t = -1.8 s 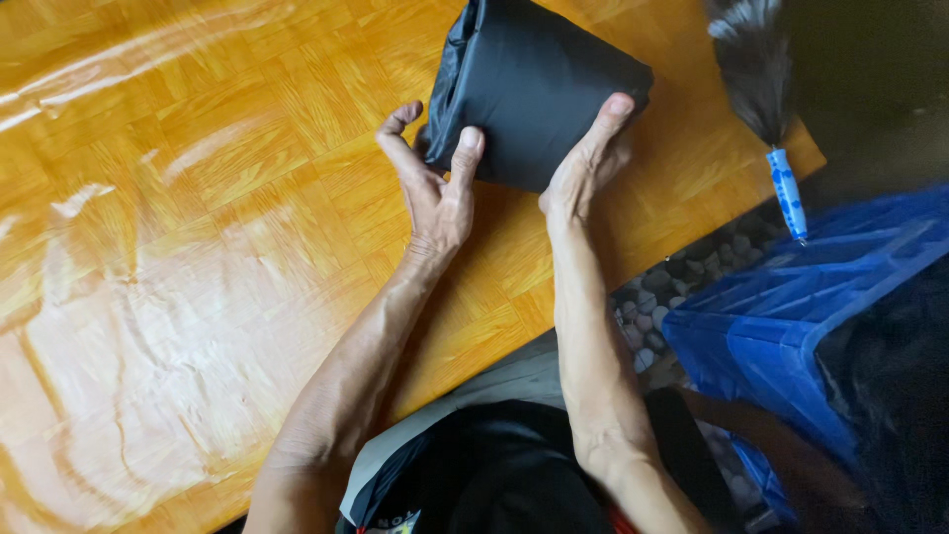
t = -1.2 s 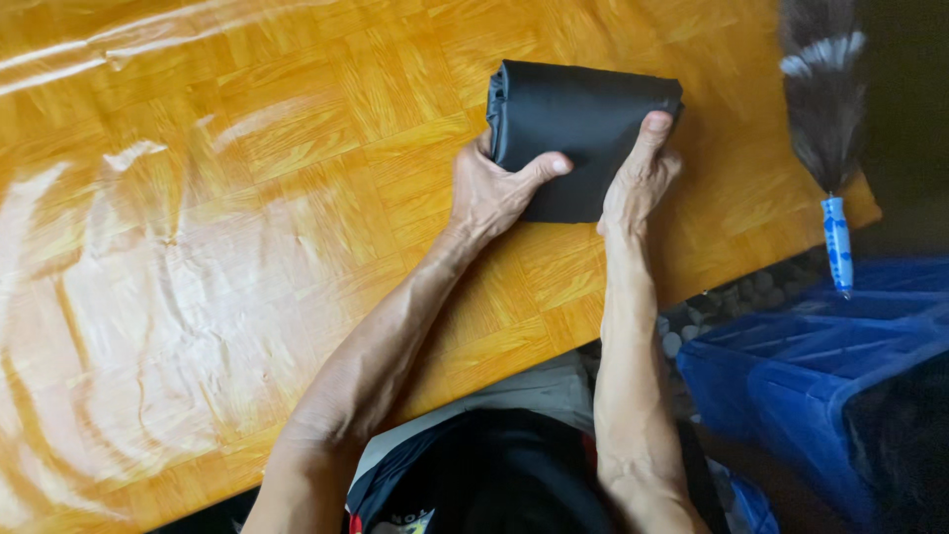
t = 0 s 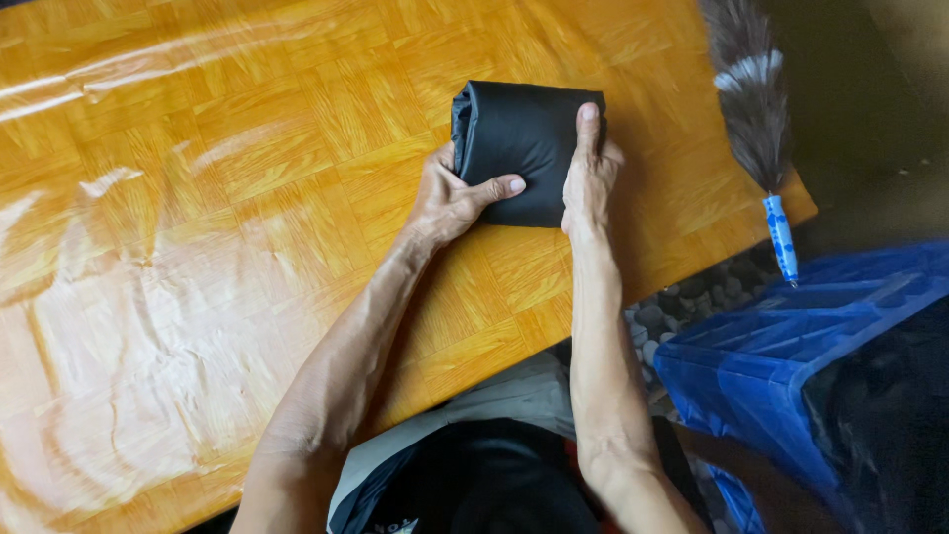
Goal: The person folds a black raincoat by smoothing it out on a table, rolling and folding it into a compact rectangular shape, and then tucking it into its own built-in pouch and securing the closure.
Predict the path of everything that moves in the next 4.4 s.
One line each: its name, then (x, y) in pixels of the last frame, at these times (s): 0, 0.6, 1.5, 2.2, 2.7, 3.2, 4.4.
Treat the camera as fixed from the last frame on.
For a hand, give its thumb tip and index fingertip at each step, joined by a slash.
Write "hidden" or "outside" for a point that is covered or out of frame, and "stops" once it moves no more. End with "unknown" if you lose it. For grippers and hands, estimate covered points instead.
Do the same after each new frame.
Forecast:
folded black raincoat: (526, 151) (531, 118) (528, 190) (520, 199) (507, 189) (505, 192) (457, 205)
left hand: (536, 175)/(511, 158) (526, 158)/(510, 139) (496, 138)/(480, 140) (480, 137)/(494, 118) (471, 137)/(468, 131) (476, 137)/(463, 132) (399, 146)/(398, 166)
right hand: (587, 100)/(584, 116) (617, 106)/(566, 128) (554, 132)/(572, 124) (557, 125)/(565, 123) (493, 171)/(542, 112) (492, 174)/(541, 114) (452, 166)/(474, 172)

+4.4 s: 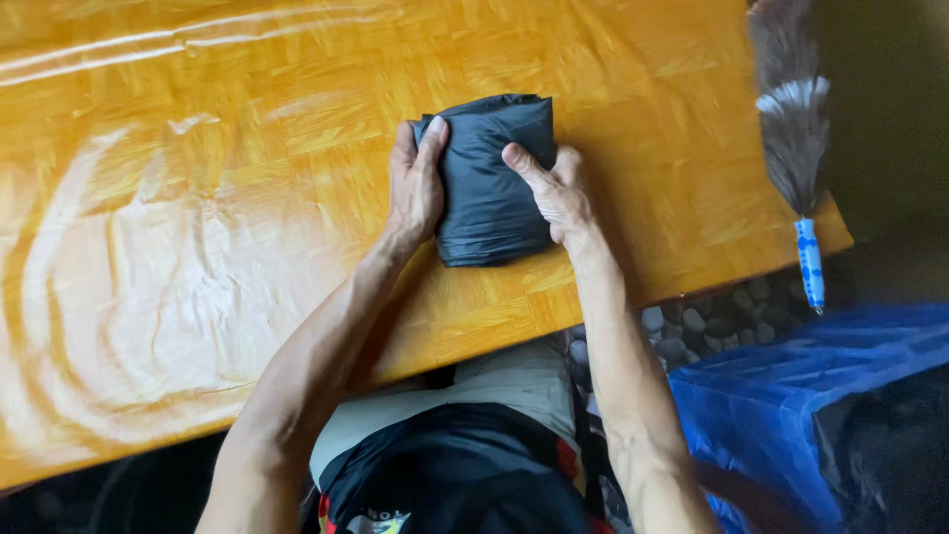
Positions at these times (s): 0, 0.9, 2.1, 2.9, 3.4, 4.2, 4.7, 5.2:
folded black raincoat: (489, 179) (390, 158) (350, 203) (334, 222) (379, 209) (382, 161) (428, 264) (438, 253)
black pouch with red zipper: hidden outside outside outside outside outside (166, 233) (201, 225)
left hand: (445, 118)/(442, 139) (359, 135)/(316, 131) (309, 122)/(321, 152) (301, 114)/(318, 93) (336, 136)/(353, 126) (297, 174)/(299, 166) (383, 202)/(400, 186) (420, 159)/(423, 166)
right hand: (489, 137)/(510, 151) (402, 176)/(395, 93) (314, 109)/(340, 127) (277, 136)/(307, 92) (158, 117)/(144, 73) outside (277, 198)/(296, 210) (390, 247)/(401, 183)

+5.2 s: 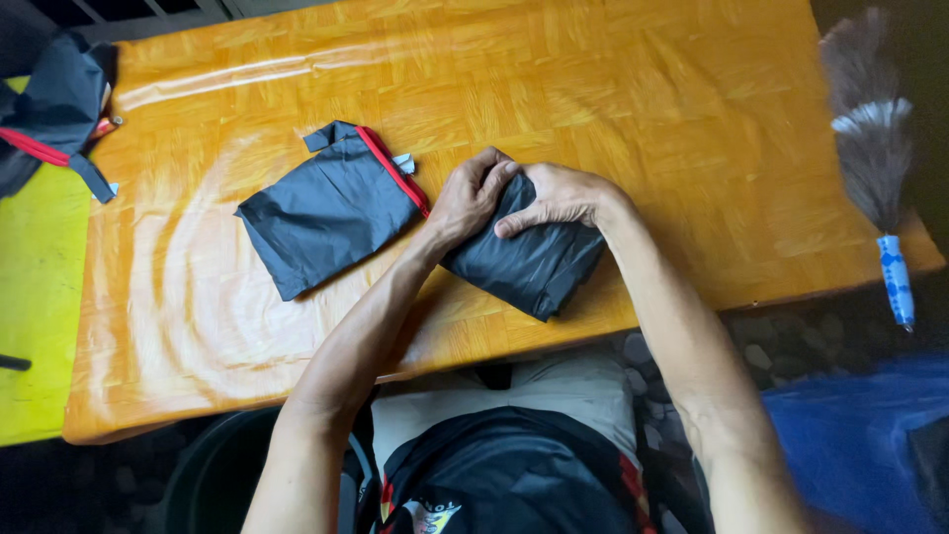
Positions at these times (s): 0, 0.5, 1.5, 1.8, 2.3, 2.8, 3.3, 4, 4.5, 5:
folded black raincoat: (526, 252) (518, 242) (559, 193) (529, 216) (537, 236) (527, 250) (521, 260) (512, 254) (525, 293) (529, 288)
black pouch with red zipper: (329, 212) (336, 210) (422, 178) (401, 161) (397, 135) (406, 135) (401, 132) (460, 118) (555, 233) (549, 204)
left hand: (518, 165)/(517, 173) (381, 128)/(351, 108) (482, 103)/(501, 101) (486, 118)/(499, 115) (490, 141)/(493, 137) (500, 166)/(528, 150) (506, 168)/(534, 153) (498, 194)/(462, 175) (526, 268)/(503, 212) (518, 289)/(500, 246)
right hand: (489, 240)/(495, 188) (501, 228)/(507, 210) (523, 194)/(559, 141) (497, 204)/(520, 159) (503, 197)/(518, 162) (520, 187)/(527, 181) (518, 192)/(523, 187) (500, 216)/(546, 145) (560, 263)/(571, 231) (570, 269)/(583, 245)

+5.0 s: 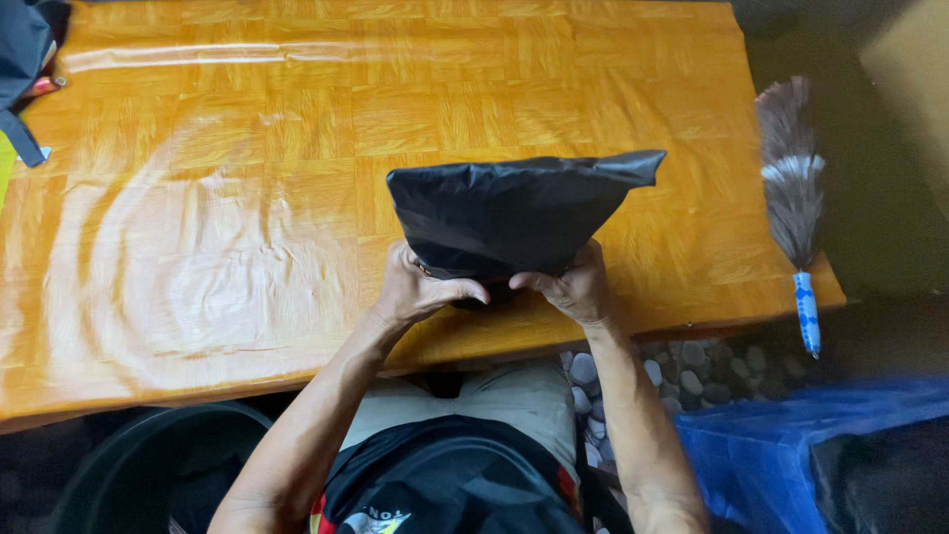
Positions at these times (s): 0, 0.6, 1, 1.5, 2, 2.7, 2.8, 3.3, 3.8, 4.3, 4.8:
folded black raincoat: (482, 297) (485, 283) (485, 285) (487, 286) (484, 279) (480, 268) (475, 271) (475, 277) (475, 287) (474, 273) (459, 275)
black pouch with red zipper: (507, 215) (503, 172) (489, 189) (492, 210) (508, 229) (477, 175) (474, 175) (472, 180) (470, 188) stops
left hand: (471, 296)/(458, 252) (466, 274)/(412, 208) (467, 270)/(428, 233) (457, 270)/(440, 243) (459, 288)/(446, 262) (460, 279)/(448, 221) (454, 281)/(442, 231) (461, 283)/(440, 255) (459, 276)/(433, 262) (455, 296)/(427, 251) (453, 285)/(428, 268)
right hand: (523, 281)/(537, 259) (521, 264)/(537, 230) (523, 268)/(532, 227) (538, 269)/(542, 244) (529, 274)/(526, 271) (497, 294)/(522, 222) (494, 296)/(521, 225) (497, 277)/(515, 253) (497, 267)/(516, 261) (459, 303)/(481, 233) (465, 275)/(472, 252)

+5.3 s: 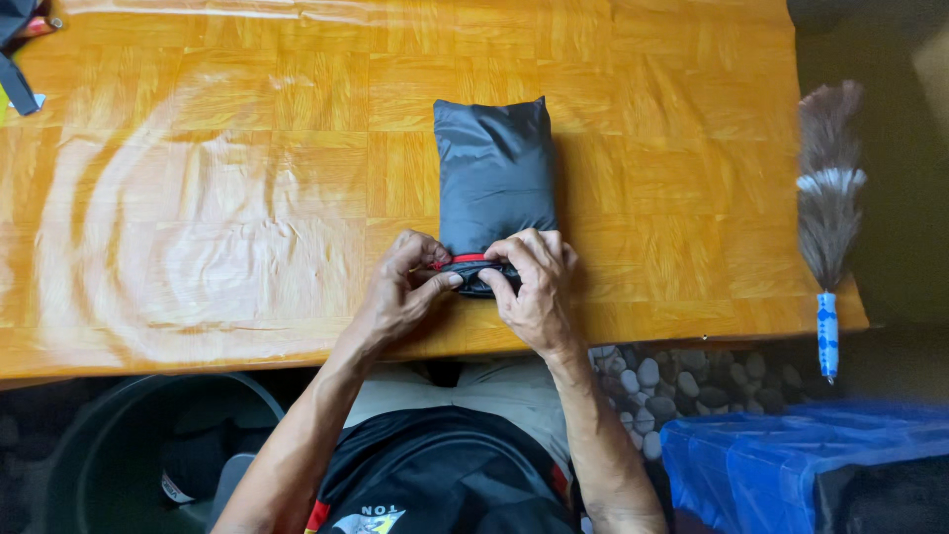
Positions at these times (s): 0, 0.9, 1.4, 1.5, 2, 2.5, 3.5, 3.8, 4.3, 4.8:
folded black raincoat: (474, 279) (501, 279) (532, 279) (531, 283) (521, 282) (510, 272) (436, 248) (430, 259) (430, 268) (430, 275)
black pouch with red zipper: (495, 178) (503, 179) (505, 178) (507, 178) (502, 181) (490, 169) (448, 135) (404, 144) (415, 180) (423, 179)
left hand: (458, 276)/(445, 259) (461, 275)/(463, 247) (513, 297)/(523, 237) (506, 290)/(518, 248) (512, 292)/(504, 262) (503, 254)/(497, 233) (410, 211)/(421, 200) (418, 225)/(422, 220) (462, 263)/(459, 262) (391, 268)/(381, 243)
right hand: (479, 271)/(487, 262) (532, 292)/(541, 254) (530, 302)/(545, 258) (528, 302)/(541, 259) (525, 299)/(543, 256) (521, 280)/(530, 258) (449, 225)/(455, 188) (431, 252)/(425, 210) (476, 256)/(479, 256) (461, 281)/(472, 254)

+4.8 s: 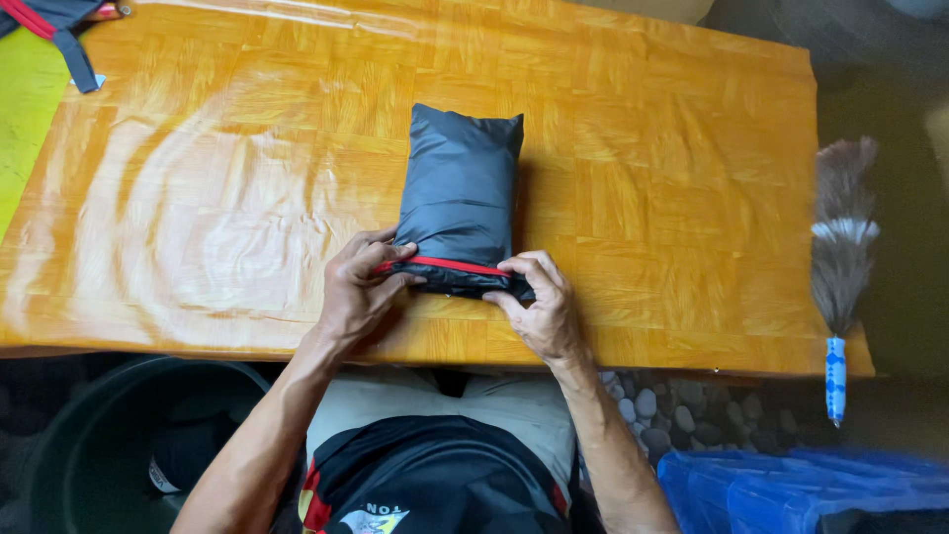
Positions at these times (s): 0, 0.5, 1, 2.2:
folded black raincoat: (457, 283) (455, 274) (454, 263) (421, 223)
black pouch with red zipper: (460, 190) (453, 193) (459, 184) (461, 166)
left hand: (419, 273)/(412, 248) (405, 263)/(391, 259) (434, 247)/(431, 193) (450, 213)/(358, 172)
right hand: (485, 292)/(500, 267) (503, 270)/(506, 277) (483, 261)/(481, 213) (465, 223)/(458, 217)

